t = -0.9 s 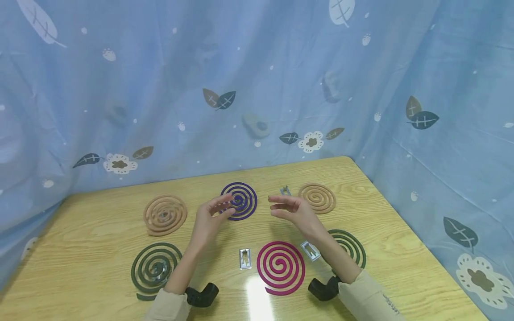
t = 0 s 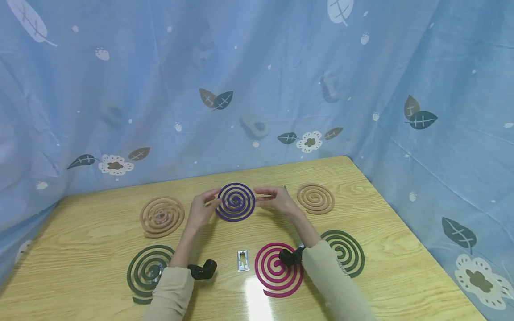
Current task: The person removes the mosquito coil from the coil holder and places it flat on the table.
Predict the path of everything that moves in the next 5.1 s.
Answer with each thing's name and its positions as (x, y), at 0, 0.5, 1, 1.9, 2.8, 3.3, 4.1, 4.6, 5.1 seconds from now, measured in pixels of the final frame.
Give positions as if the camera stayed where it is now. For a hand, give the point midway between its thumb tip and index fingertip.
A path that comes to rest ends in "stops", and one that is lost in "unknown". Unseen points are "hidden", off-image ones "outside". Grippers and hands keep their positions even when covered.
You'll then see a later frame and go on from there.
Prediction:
purple mosquito coil: (235, 202) (235, 203) (234, 204) (236, 198) (243, 197) (248, 199) (255, 201) (261, 202) (262, 206)
left hand: (220, 196) (221, 194) (221, 194) (218, 196) (226, 198) (232, 202) (240, 205) (246, 206) (248, 209)
right hand: (256, 199) (254, 203) (251, 203) (251, 199) (261, 197) (266, 199) (274, 202) (279, 202) (281, 204)

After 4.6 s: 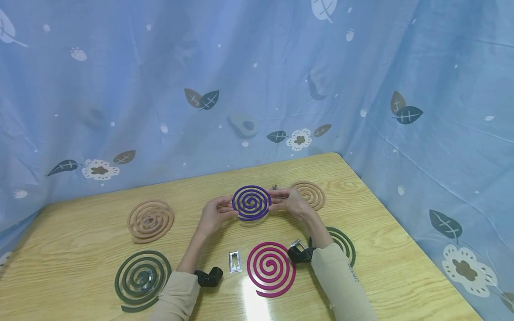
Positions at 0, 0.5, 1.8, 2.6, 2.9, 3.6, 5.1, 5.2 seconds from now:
left hand: (236, 207) (239, 209) (241, 211) (242, 211) (243, 211) (241, 210) (170, 252) (158, 259)
right hand: (270, 202) (271, 204) (274, 205) (274, 206) (274, 206) (277, 202) (225, 244) (218, 250)

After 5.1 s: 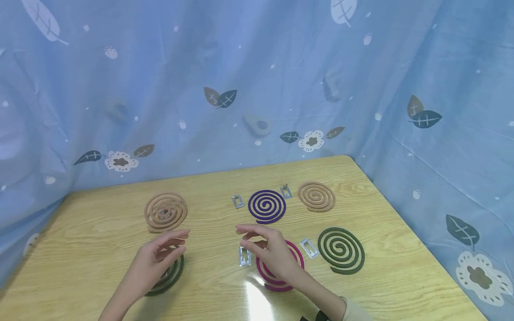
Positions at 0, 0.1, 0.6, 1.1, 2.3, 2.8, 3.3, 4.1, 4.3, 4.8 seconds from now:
dark green mosquito coil: (158, 267) (158, 267) (158, 267) (158, 267) (159, 267) (157, 267) (157, 264) (168, 262) (171, 262) (179, 258)
left hand: (187, 242) (175, 247) (131, 267) (134, 269) (137, 264) (137, 264) (135, 265) (144, 267) (147, 268) (156, 266)
right hand: (239, 237) (232, 242) (197, 263) (185, 259) (179, 262) (178, 262) (175, 260) (189, 256) (192, 255) (201, 252)

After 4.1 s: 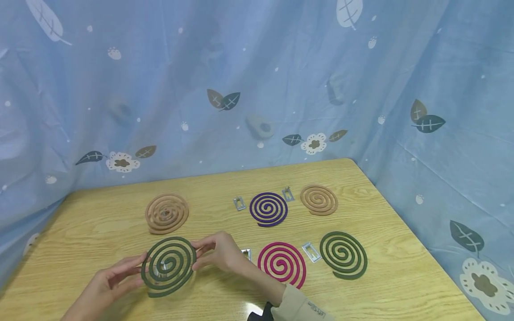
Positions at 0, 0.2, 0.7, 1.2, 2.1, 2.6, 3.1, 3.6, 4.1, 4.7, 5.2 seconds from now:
dark green mosquito coil: (169, 265) (172, 264) (180, 261) (190, 260) (203, 258) (201, 264) (201, 267) stops
left hand: (145, 270) (147, 271) (157, 268) (167, 266) (180, 265) (179, 271) (180, 271) (181, 271) (181, 272) (184, 271) (187, 271)
right hand: (190, 259) (194, 258) (202, 255) (212, 254) (222, 256) (222, 262) stops

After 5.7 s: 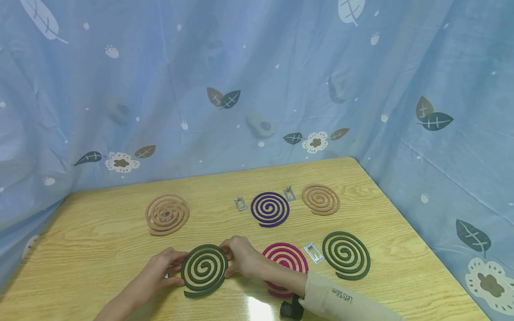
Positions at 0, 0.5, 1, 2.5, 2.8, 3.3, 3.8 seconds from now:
left hand: (188, 273) (188, 273) (187, 274) (149, 223) (148, 218) stops
right hand: (222, 266) (222, 267) (224, 266) (193, 212) (194, 211) (192, 207) (186, 212)

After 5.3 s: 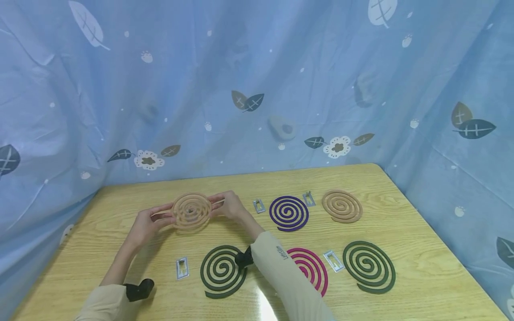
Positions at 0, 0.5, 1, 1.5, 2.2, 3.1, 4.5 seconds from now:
tan mosquito coil: (192, 212) (193, 211) (200, 213) (207, 214) (216, 216) (220, 217) (222, 219)
left hand: (174, 212) (175, 213) (181, 215) (190, 217) (199, 217) (204, 218) (206, 220)
right hand: (208, 209) (209, 208) (216, 211) (224, 212) (231, 212) (236, 214) (238, 217)

